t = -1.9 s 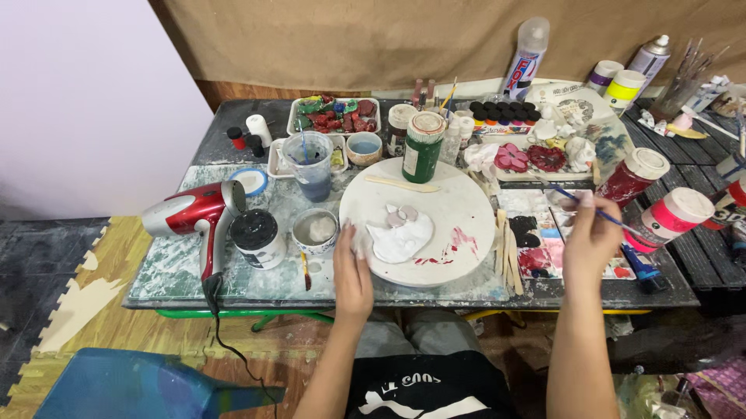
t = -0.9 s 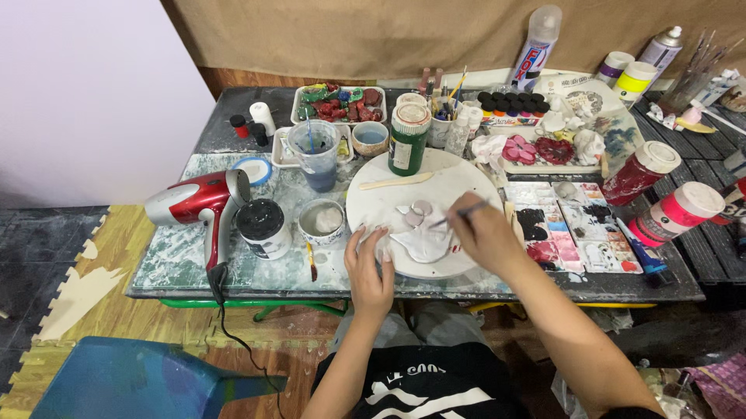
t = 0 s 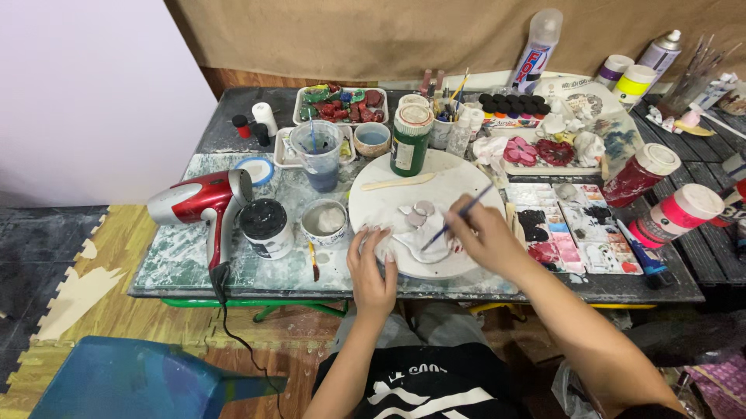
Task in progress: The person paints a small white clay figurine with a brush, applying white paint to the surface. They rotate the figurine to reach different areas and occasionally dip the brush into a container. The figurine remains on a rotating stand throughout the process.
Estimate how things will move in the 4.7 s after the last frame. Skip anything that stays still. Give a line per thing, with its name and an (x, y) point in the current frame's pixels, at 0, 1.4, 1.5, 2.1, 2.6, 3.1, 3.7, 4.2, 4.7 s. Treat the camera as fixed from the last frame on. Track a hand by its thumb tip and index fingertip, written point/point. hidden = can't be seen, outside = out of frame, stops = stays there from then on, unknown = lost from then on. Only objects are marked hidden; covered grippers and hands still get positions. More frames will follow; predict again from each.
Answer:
blue paintbrush: (458, 216) (461, 244) (461, 253) (464, 256) (461, 252) (485, 231) (487, 252) (485, 213) (475, 175)
right hand: (448, 220)/(453, 225) (445, 242)/(457, 243) (448, 251)/(454, 253) (451, 258)/(461, 256) (453, 248)/(461, 252) (476, 225)/(484, 235) (474, 244)/(486, 255) (486, 204)/(490, 209) (463, 174)/(472, 180)

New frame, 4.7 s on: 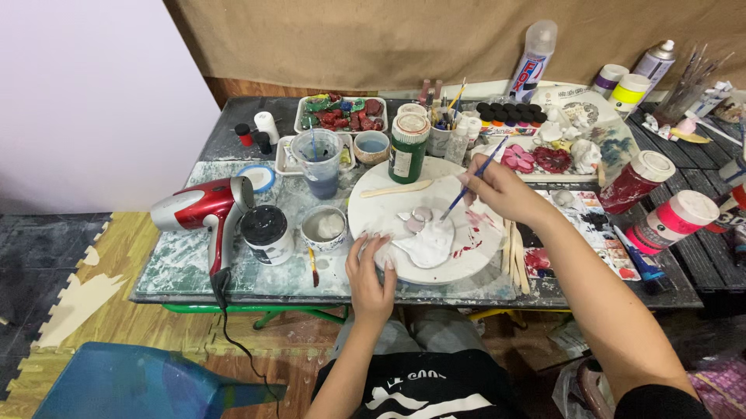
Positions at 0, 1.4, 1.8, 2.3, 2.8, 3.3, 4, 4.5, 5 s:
blue paintbrush: (473, 179) (477, 189) (488, 190) (499, 251) (488, 272) (500, 263) (571, 204) (614, 249) (476, 298)
white clay figurine: (424, 237) (424, 237) (424, 237) (424, 237) (424, 237) (424, 237) (424, 237) (424, 237) (442, 233)
left hand: (390, 261)/(378, 237) (389, 261)/(377, 237) (390, 262)/(377, 237) (396, 264)/(383, 237) (398, 266)/(383, 237) (398, 266)/(384, 237) (391, 264)/(382, 233) (398, 265)/(384, 234) (418, 276)/(386, 238)
right hand: (461, 178)/(471, 185) (468, 189)/(474, 193) (489, 187)/(493, 192) (488, 251)/(494, 248) (475, 276)/(481, 271) (481, 260)/(489, 262) (563, 199)/(571, 201) (605, 234)/(600, 245) (465, 289)/(470, 293)

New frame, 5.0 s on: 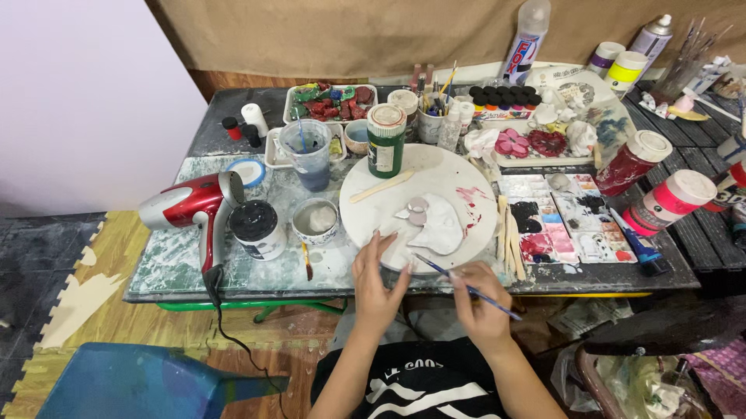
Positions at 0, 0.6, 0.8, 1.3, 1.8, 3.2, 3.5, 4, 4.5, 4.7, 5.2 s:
blue paintbrush: (467, 287) (470, 287) (481, 278) (482, 240) (486, 225) (448, 218) (458, 231) (470, 248) (475, 248) (469, 247) (476, 232)
white clay figurine: (432, 223) (433, 224) (433, 223) (433, 225) (426, 227) (430, 227) (441, 221) (451, 211) (453, 208) (453, 208) (449, 199)
green paint jar with white lid: (386, 141) (385, 141) (385, 141) (387, 142) (393, 140) (383, 143) (378, 150) (366, 167) (364, 177) (364, 179) (364, 187)
flat wooden sculpting tool: (381, 186) (380, 188) (382, 187) (383, 187) (386, 184) (380, 189) (380, 197) (379, 212) (384, 212) (385, 212) (388, 217)
left hand: (409, 267)/(376, 231) (410, 267)/(378, 233) (410, 267)/(377, 233) (390, 259)/(359, 224) (383, 254)/(365, 221) (385, 276)/(377, 242) (384, 267)/(378, 241) (409, 264)/(408, 240) (413, 258)/(413, 236) (416, 261)/(416, 239) (401, 255)/(399, 232)
right hand: (456, 278)/(461, 283) (455, 277)/(462, 280) (469, 269)/(475, 276) (472, 238)/(482, 232) (479, 221)/(486, 220) (435, 218)/(436, 215) (443, 230)/(449, 226) (458, 242)/(464, 240) (464, 240)/(470, 241) (465, 242)/(471, 242) (465, 233)/(465, 226)

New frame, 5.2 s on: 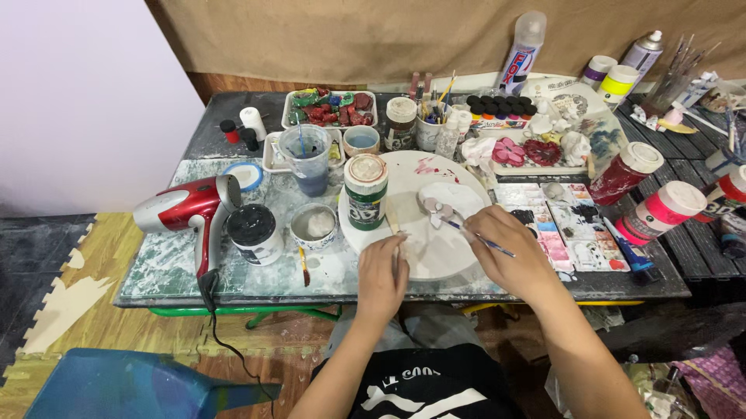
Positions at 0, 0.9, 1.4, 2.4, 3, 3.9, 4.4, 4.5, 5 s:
blue paintbrush: (478, 237) (493, 252) (508, 251) (528, 240) (487, 247) (479, 225) (482, 227) (472, 223) (480, 227)
white clay figurine: (450, 205) (451, 197) (451, 197) (451, 197) (451, 196) (444, 183) (437, 180) stops
green paint jar with white lid: (366, 191) (373, 201) (329, 193) (271, 177) stops
flat wooden sculpting tool: (393, 221) (405, 231) (405, 231) (405, 231) (412, 239) (440, 240) stops
left hand: (402, 260)/(400, 236) (394, 240)/(356, 221) (358, 213)/(322, 169) (285, 170)/(253, 138) (399, 221)/(398, 195) (422, 234)/(410, 207) stops
right hand: (466, 238)/(467, 231) (486, 252)/(484, 250) (509, 247)/(508, 248) (529, 236)/(531, 238) (478, 245)/(485, 240) (477, 229)/(481, 223) (480, 225)/(484, 226) (468, 222)/(470, 226) (475, 221)/(478, 230)

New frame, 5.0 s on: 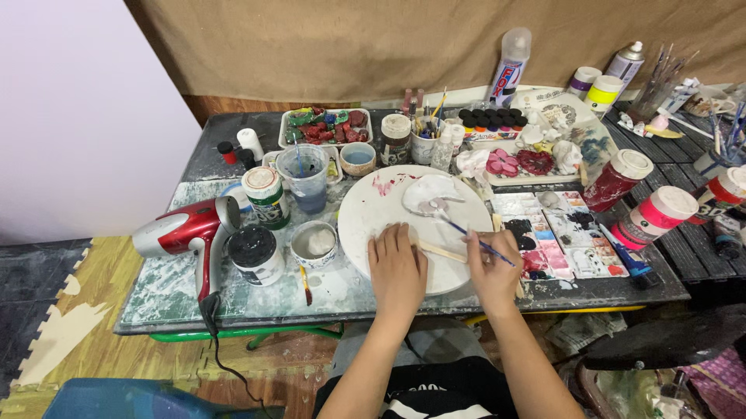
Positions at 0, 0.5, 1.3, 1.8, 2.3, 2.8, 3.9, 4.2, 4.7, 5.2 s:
blue paintbrush: (477, 241) (489, 249) (503, 258) (485, 251) (498, 257) (506, 266) (488, 267) (492, 268) (475, 275) (485, 270)
white clay figurine: (432, 196) (432, 196) (439, 200) (437, 199) (445, 204) (446, 209) (450, 215) (450, 216) (450, 216) (447, 209)
flat wooden sculpting tool: (437, 250) (437, 250) (429, 254) (428, 253) (410, 244) (409, 251) stops
left hand: (418, 250)/(404, 225) (418, 250)/(404, 225) (409, 250)/(398, 223) (407, 249)/(397, 224) (381, 241)/(373, 213) (405, 253)/(392, 223) (396, 248)/(388, 224) (396, 249)/(388, 226) stops
right hand: (472, 235)/(476, 244) (486, 243)/(487, 250) (497, 246)/(501, 256) (485, 244)/(492, 251) (496, 253)/(505, 258) (502, 262)/(508, 264) (489, 268)/(490, 270) (494, 265)/(496, 269) (477, 274)/(476, 275) (486, 268)/(489, 273)

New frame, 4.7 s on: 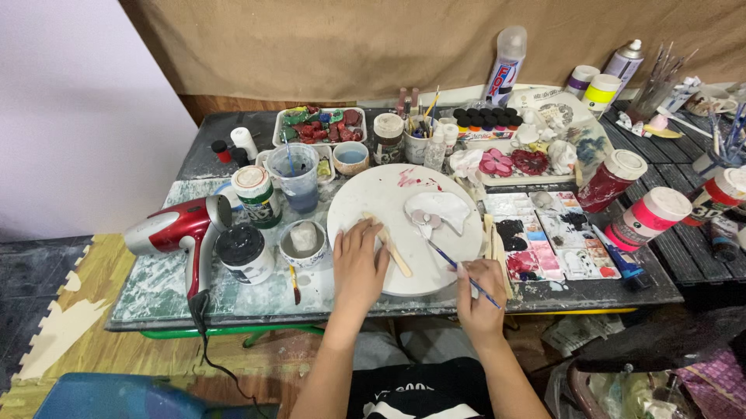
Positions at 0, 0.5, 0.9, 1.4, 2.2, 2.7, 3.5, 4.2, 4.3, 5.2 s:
blue paintbrush: (462, 271) (471, 267) (459, 261) (480, 255) (481, 263) (472, 267) (477, 253) (474, 251) (484, 259) (483, 265)
flat wooden sculpting tool: (393, 249) (394, 248) (397, 251) (397, 251) (397, 251) (397, 251) (397, 251) (397, 251) (397, 251) (380, 230)
left hand: (385, 249)/(378, 226) (388, 249)/(378, 228) (394, 250)/(383, 230) (395, 250)/(383, 232) (394, 252)/(382, 232) (389, 250)/(379, 230) (388, 248)/(378, 228) (393, 250)/(383, 229) (393, 249)/(383, 229) (420, 267)/(415, 247)
right hand: (463, 271)/(463, 272) (472, 264)/(475, 270) (460, 262)/(459, 265) (481, 253)/(481, 260) (482, 263)/(480, 269) (469, 261)/(471, 267) (477, 247)/(482, 252) (468, 250)/(477, 249) (477, 257)/(486, 256) (481, 266)/(491, 265)

